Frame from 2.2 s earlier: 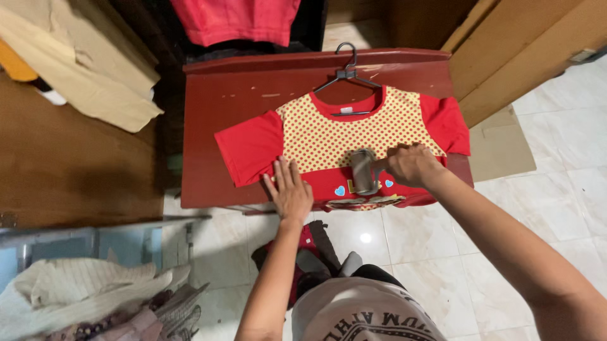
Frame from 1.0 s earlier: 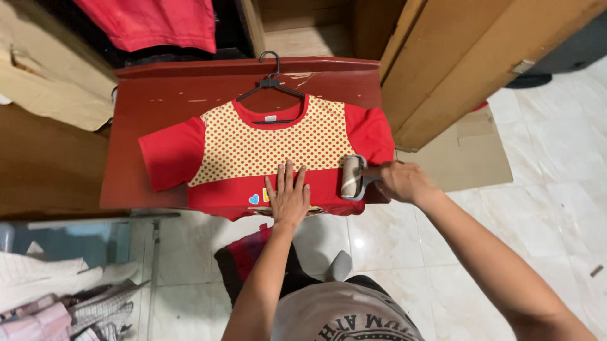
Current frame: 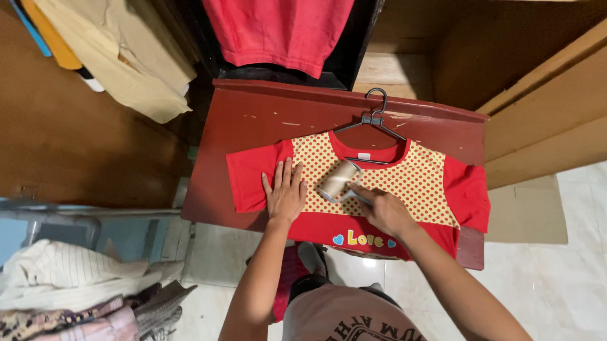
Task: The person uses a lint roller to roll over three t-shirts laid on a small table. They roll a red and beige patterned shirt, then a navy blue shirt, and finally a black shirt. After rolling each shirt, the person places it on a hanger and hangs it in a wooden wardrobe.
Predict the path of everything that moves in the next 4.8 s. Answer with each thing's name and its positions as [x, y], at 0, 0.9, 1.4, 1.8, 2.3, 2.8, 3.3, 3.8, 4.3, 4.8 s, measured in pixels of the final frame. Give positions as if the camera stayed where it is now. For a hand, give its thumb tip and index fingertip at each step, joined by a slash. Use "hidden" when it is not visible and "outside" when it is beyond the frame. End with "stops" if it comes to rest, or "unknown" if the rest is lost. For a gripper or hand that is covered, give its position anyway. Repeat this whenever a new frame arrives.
lint roller with grey handle: [341, 184] [270, 168] [281, 178] [276, 173] [347, 208] [413, 216] [420, 169] [426, 175] [419, 156] [439, 154]
left hand: [304, 183]/[298, 162] [249, 178]/[240, 158] [247, 178]/[237, 159] [248, 178]/[237, 159] [323, 200]/[322, 180] [375, 192]/[380, 171] [379, 183]/[383, 161] [382, 173]/[386, 150] [419, 176]/[421, 173] [437, 168]/[440, 173]
right hand: [363, 208]/[352, 182] [282, 190]/[279, 169] [295, 201]/[290, 181] [297, 197]/[286, 173] [369, 234]/[359, 209] [420, 251]/[421, 229] [421, 197]/[425, 175] [427, 204]/[432, 182] [420, 191]/[429, 162] [471, 160]/[463, 161]

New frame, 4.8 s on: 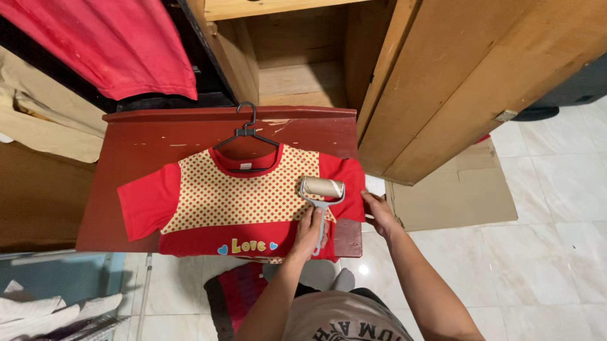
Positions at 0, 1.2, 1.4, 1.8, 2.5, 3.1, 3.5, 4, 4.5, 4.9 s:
lint roller with grey handle: [322, 194] [334, 169] [332, 177] [335, 180] [336, 179] [336, 194] [322, 171] [321, 203] [316, 178] [273, 189]
left hand: [319, 209]/[326, 213] [332, 180]/[333, 186] [331, 188]/[331, 193] [334, 189]/[331, 189] [336, 189]/[334, 192] [335, 205]/[333, 206] [321, 181]/[322, 187] [319, 219]/[318, 218] [316, 189]/[314, 188] [272, 209]/[283, 207]
right hand: [363, 193]/[361, 193] [374, 183]/[375, 166] [374, 181]/[378, 162] [372, 184]/[381, 162] [373, 187]/[384, 163] [373, 187]/[383, 163] [351, 202]/[364, 182] [356, 199]/[364, 188] [354, 205]/[361, 194] [305, 207]/[304, 200]

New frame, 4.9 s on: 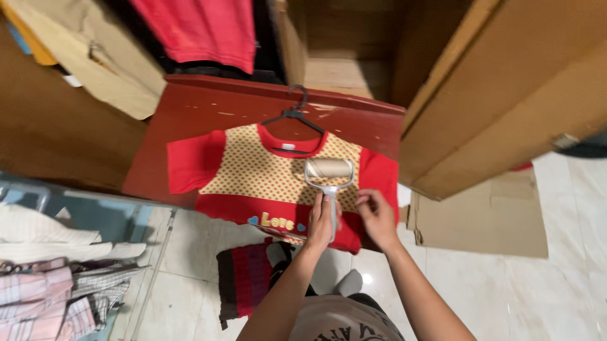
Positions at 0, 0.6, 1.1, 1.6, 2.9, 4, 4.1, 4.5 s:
lint roller with grey handle: [329, 176] [241, 114] [225, 114] [230, 102] stops
red and beige dotted t-shirt: [284, 185] [284, 185] [284, 185] [284, 185] [183, 267] [5, 189] [12, 175] [42, 64]
black plastic hanger: [292, 114] [292, 114] [292, 114] [292, 114] [138, 203] outside outside outside
left hand: [327, 196]/[337, 196] [254, 146]/[257, 137] [201, 145]/[207, 142] [239, 138]/[243, 132] [120, 206]/[111, 196] [62, 181]/[27, 152] [62, 169]/[28, 140] [32, 68]/[18, 52]
right hand: [359, 200]/[359, 193] [271, 139]/[267, 125] [252, 129]/[247, 119] [260, 127]/[264, 112] [228, 243]/[240, 245] [50, 174]/[43, 147] [52, 159]/[45, 132] [59, 53]/[49, 28]

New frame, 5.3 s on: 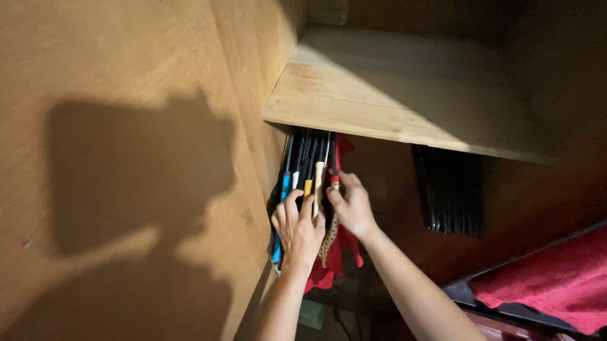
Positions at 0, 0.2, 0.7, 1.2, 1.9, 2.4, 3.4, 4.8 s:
red and beige dotted t-shirt: [334, 232] [330, 229] [337, 199] [338, 201] [317, 287] stops
black plastic hanger: [335, 153] [330, 155] [337, 119] [337, 119] hidden hidden hidden hidden
left hand: [319, 211]/[312, 195] [314, 213]/[310, 201] [304, 218]/[301, 213] [313, 270]/[308, 261] outside outside outside unknown
right hand: [332, 189]/[335, 170] [318, 192]/[325, 175] [333, 220]/[342, 207] [327, 289]/[330, 265] outside outside outside outside

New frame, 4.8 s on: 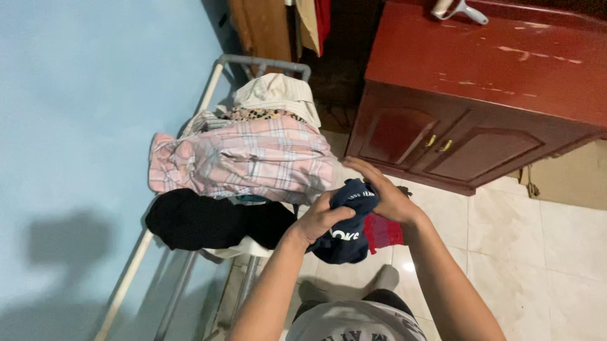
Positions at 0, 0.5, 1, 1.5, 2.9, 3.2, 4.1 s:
navy blue LOOKS GOOD t-shirt: [346, 223] [443, 193] [497, 147] [483, 103] [535, 37] [528, 18] [526, 6]
left hand: [350, 213]/[362, 202] [379, 147]/[385, 142] [434, 131]/[434, 115] [418, 69]/[416, 62] outside outside outside
right hand: [357, 206]/[349, 166] [488, 179]/[497, 174] [550, 151]/[563, 151] [552, 98]/[569, 99] outside outside outside

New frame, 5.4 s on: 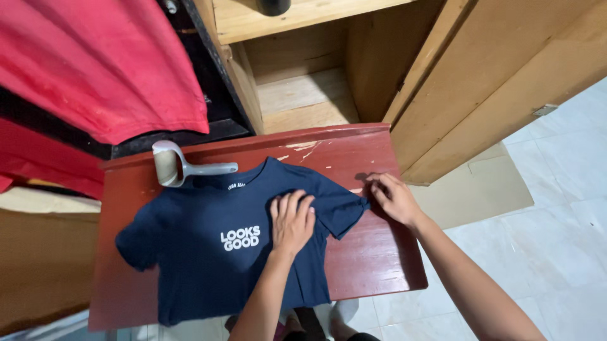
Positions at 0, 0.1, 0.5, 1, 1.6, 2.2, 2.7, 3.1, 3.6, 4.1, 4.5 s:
navy blue LOOKS GOOD t-shirt: [242, 242] [242, 238] [252, 238] [252, 240] [245, 251] [230, 248] [236, 258] [239, 271] [233, 275] [245, 282] [245, 282]
left hand: [312, 209]/[311, 196] [335, 223]/[330, 214] [348, 218]/[343, 217] [349, 212]/[346, 210] [348, 231]/[346, 227] [243, 285]/[239, 272] [152, 330]/[138, 325] [170, 328]/[165, 329] [163, 328]/[150, 329] [243, 300]/[237, 275] [203, 286]/[191, 261]
right hand: [374, 188]/[369, 177] [375, 208]/[365, 189] [370, 209]/[375, 203] [363, 215]/[366, 208] [365, 198]/[368, 186] [320, 259]/[322, 256] [333, 269]/[337, 272] [331, 277]/[339, 278] [333, 281]/[341, 279] [251, 303]/[253, 276] [312, 272]/[316, 244]

